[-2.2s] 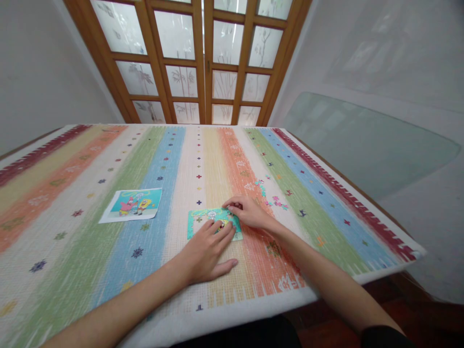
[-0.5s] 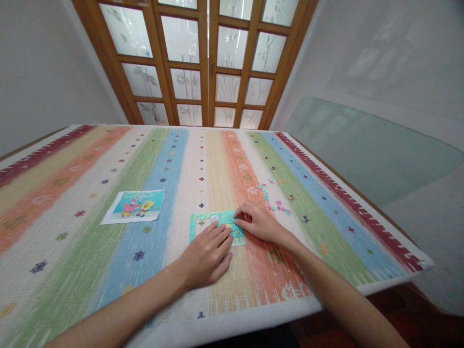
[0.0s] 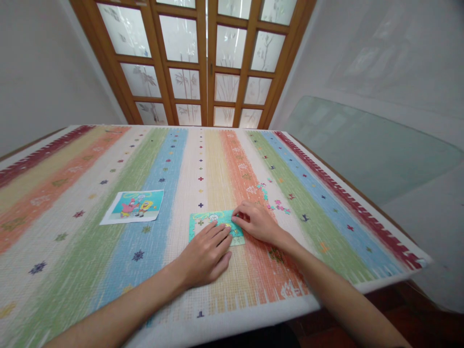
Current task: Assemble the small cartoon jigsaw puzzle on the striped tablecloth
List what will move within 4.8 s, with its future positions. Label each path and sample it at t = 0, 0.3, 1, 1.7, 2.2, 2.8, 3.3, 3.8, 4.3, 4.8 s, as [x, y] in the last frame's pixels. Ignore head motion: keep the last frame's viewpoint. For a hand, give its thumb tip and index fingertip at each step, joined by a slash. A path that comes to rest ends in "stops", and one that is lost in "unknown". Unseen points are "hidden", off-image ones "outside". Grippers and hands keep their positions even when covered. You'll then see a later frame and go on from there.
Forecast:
left hand: [230, 254]/[236, 241] [230, 253]/[236, 241] [229, 254]/[236, 242] [208, 237]/[215, 216] [194, 245]/[201, 216] [191, 245]/[196, 216] [192, 246]/[197, 216] [195, 250]/[200, 217] [198, 249]/[203, 219] [198, 250]/[204, 221]
right hand: [233, 219]/[234, 220] [232, 219]/[233, 221] [238, 216]/[236, 217] [233, 228]/[226, 219] [229, 253]/[218, 219] [229, 253]/[219, 217] [230, 252]/[220, 216] [234, 252]/[223, 216] [237, 250]/[226, 220] [238, 248]/[229, 224]

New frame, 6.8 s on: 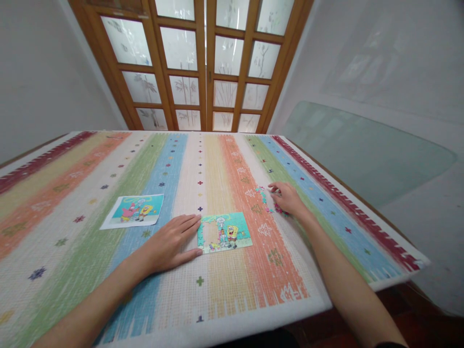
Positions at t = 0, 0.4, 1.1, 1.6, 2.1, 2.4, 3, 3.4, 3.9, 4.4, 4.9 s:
teal and pink puzzle piece: [272, 189] [274, 195] [235, 216] [225, 225] [221, 226] [219, 228] [216, 229] [215, 229] hidden hidden hidden
right hand: [272, 195]/[267, 189] [274, 197]/[274, 198] [237, 216]/[234, 216] [227, 227]/[224, 228] [224, 232]/[219, 228] [223, 235]/[217, 230] [220, 240]/[213, 231] [220, 240]/[213, 231] [217, 246]/[214, 232] [242, 220]/[237, 216] [270, 194]/[259, 184]

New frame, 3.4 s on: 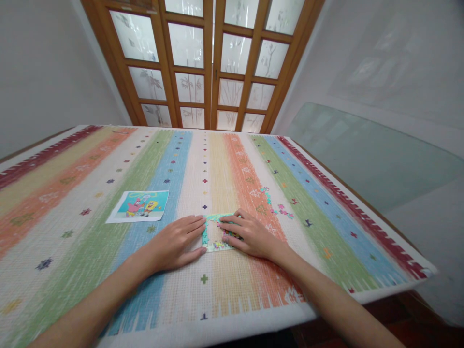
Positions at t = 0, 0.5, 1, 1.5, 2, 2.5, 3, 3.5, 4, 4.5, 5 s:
pink patterned puzzle piece: hidden hidden hidden hidden hidden [274, 197] [274, 197] [275, 197] [277, 194] [236, 221] [227, 229]
right hand: [224, 239]/[217, 229] [221, 245]/[218, 231] [246, 220]/[241, 215] [275, 194]/[263, 185] [276, 197]/[267, 196] [274, 199]/[272, 198] [275, 199]/[274, 198] [274, 200]/[275, 198] [275, 195]/[276, 195] [235, 222]/[233, 223] [230, 228]/[228, 228]

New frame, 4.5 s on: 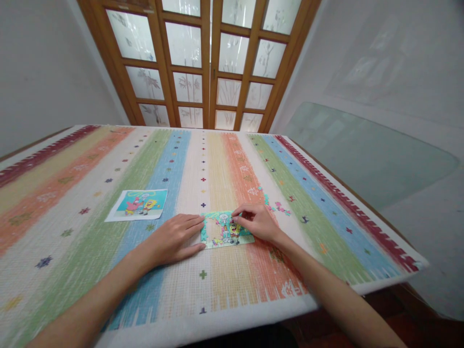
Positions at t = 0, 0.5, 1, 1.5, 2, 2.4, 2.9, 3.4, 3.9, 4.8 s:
pink patterned puzzle piece: [233, 218] [225, 226] [220, 226] stops
right hand: [233, 219]/[231, 220] [228, 226]/[226, 225] [222, 228]/[221, 227] [227, 234]/[217, 233] [225, 239]/[217, 236] [223, 239]/[216, 237] [221, 242]/[216, 231] [220, 239]/[215, 223] [233, 238]/[227, 212] [280, 210]/[282, 212]

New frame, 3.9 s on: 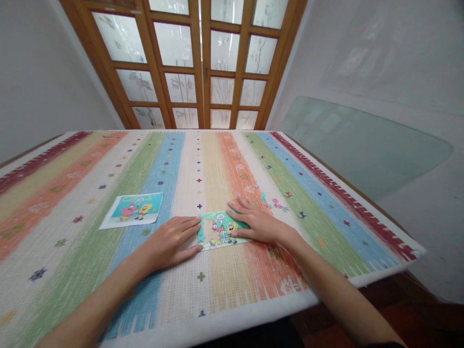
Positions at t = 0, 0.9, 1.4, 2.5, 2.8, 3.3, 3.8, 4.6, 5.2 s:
bright pink puzzle piece: [284, 209] [279, 203] [279, 202] [224, 230] [222, 230] [219, 232] stops
left hand: [199, 248]/[204, 228] [199, 247]/[205, 228] [199, 247]/[204, 229] [199, 248]/[205, 229] [199, 247]/[205, 229] [199, 248]/[205, 230] [200, 247]/[204, 231] [201, 242]/[203, 234] [209, 257]/[221, 240]
right hand: [231, 238]/[224, 212] [277, 207]/[280, 209] [276, 208]/[280, 208] [227, 232]/[222, 236] [225, 226]/[224, 228] [220, 234]/[223, 234] [219, 235]/[221, 235] stops

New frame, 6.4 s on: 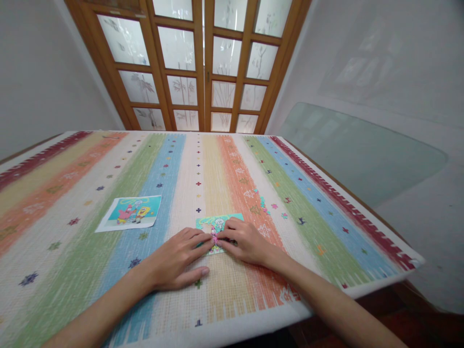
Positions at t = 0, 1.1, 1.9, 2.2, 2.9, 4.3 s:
pale pink puzzle piece: [274, 206] [274, 206] [274, 206] [274, 206] [274, 207] [218, 235]
left hand: [209, 272]/[220, 247] [210, 269]/[221, 248] [211, 267]/[220, 248] [209, 264]/[220, 247] [206, 260]/[219, 242] [203, 254]/[215, 243]
right hand: [217, 243]/[218, 242] [218, 242]/[218, 241] [228, 237]/[221, 239] [268, 200]/[265, 199] [274, 208]/[275, 210] [222, 243]/[217, 242]

